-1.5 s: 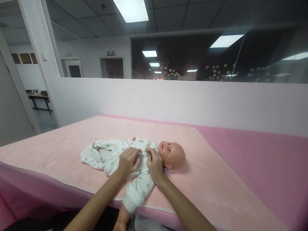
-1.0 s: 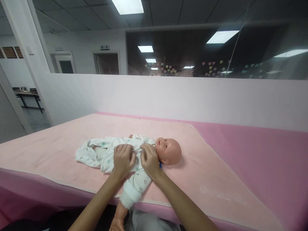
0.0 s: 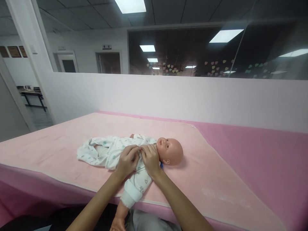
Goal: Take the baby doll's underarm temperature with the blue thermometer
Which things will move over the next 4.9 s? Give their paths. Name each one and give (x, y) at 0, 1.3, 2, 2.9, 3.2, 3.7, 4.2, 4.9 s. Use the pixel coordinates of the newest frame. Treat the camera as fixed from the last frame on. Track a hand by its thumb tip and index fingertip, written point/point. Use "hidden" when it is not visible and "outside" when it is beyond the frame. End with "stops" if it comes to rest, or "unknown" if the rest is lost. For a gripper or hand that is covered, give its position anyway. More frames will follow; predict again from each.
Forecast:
blue-tipped thermometer: (162, 166) (162, 166) (162, 166) (162, 166) (166, 156) (174, 138) (181, 121) hidden
left hand: (137, 152)/(141, 148) (124, 150)/(128, 150) (125, 149)/(126, 148) (123, 153)/(128, 151) (122, 152)/(128, 153) unknown

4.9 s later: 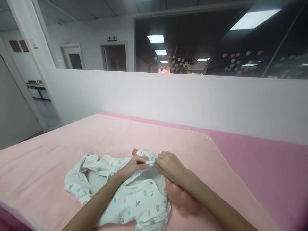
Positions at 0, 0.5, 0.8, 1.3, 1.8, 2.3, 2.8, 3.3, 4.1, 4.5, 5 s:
left hand: (150, 163)/(147, 169) (151, 151)/(155, 153) (154, 154)/(148, 161) (154, 158)/(148, 162) (152, 159)/(146, 161) (151, 160)/(145, 162) (151, 159)/(145, 162) (151, 158)/(147, 156) (152, 171)/(152, 166) (145, 160)/(147, 160) (146, 161)/(149, 154)

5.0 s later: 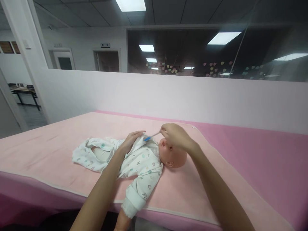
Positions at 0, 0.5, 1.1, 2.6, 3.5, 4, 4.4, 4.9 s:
blue-tipped thermometer: (153, 136) (148, 134) (145, 135) (167, 172) stops
left hand: (144, 134)/(146, 132) (146, 137)/(148, 136) (147, 141)/(148, 138) (147, 144)/(149, 142) (147, 148)/(149, 148) (147, 148)/(149, 148) (147, 150)/(150, 147) (145, 147)/(149, 144)
right hand: (165, 132)/(164, 138) (166, 133)/(162, 137) (163, 139)/(159, 136) (150, 149)/(146, 142) (149, 149)/(148, 146) (149, 152)/(149, 146) stops

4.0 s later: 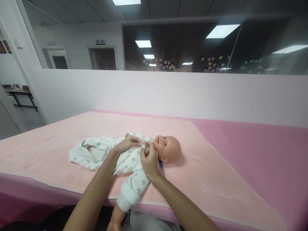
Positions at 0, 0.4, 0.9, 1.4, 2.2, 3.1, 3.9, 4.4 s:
left hand: (142, 145)/(144, 145) (142, 147)/(145, 144) (140, 145)/(144, 142) (132, 154)/(136, 144) (133, 147)/(135, 146) (129, 147)/(130, 142) (130, 151)/(132, 144) (130, 149)/(133, 145)
right hand: (144, 149)/(144, 143) (145, 147)/(143, 144) (146, 149)/(142, 144) (145, 148)/(139, 142) (135, 151)/(132, 148) (133, 148)/(129, 148) stops

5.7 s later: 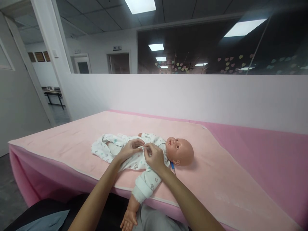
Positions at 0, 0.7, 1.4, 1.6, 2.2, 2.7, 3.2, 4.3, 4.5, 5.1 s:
left hand: (144, 149)/(145, 144) (143, 149)/(144, 146) (144, 147)/(145, 144) (143, 146)/(145, 144) (143, 145)/(144, 147) (135, 146)/(138, 148) (134, 155)/(137, 149) (134, 152)/(138, 149) stops
right hand: (146, 149)/(144, 148) (147, 148)/(144, 147) (145, 149)/(143, 146) (145, 150)/(143, 146) (145, 148)/(143, 145) (145, 149)/(140, 145) (138, 150)/(137, 150) stops

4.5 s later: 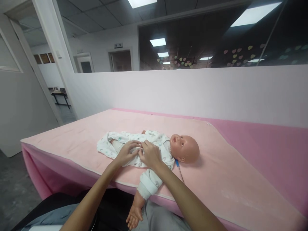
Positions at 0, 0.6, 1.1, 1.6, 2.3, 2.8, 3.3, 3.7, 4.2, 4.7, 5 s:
blue-tipped thermometer: (180, 170) (180, 170) (180, 170) (180, 170) (180, 170) (180, 170) (180, 170) (186, 176) (171, 123) (173, 109) (171, 119)
left hand: (139, 150)/(142, 148) (138, 149)/(140, 147) (137, 148)/(140, 147) (138, 147)/(141, 144) (136, 147)/(139, 146) (135, 146)/(134, 146) (137, 138)/(136, 139) (162, 131)/(162, 134) (157, 131)/(159, 132) stops
right hand: (141, 149)/(141, 147) (141, 147)/(142, 146) (141, 147)/(142, 146) (144, 143)/(144, 146) (151, 138)/(148, 143) (163, 145)/(161, 139) (182, 173)/(182, 170) (198, 183)/(194, 189) (191, 114)/(203, 127) (187, 107)/(198, 116) (187, 108)/(200, 115)

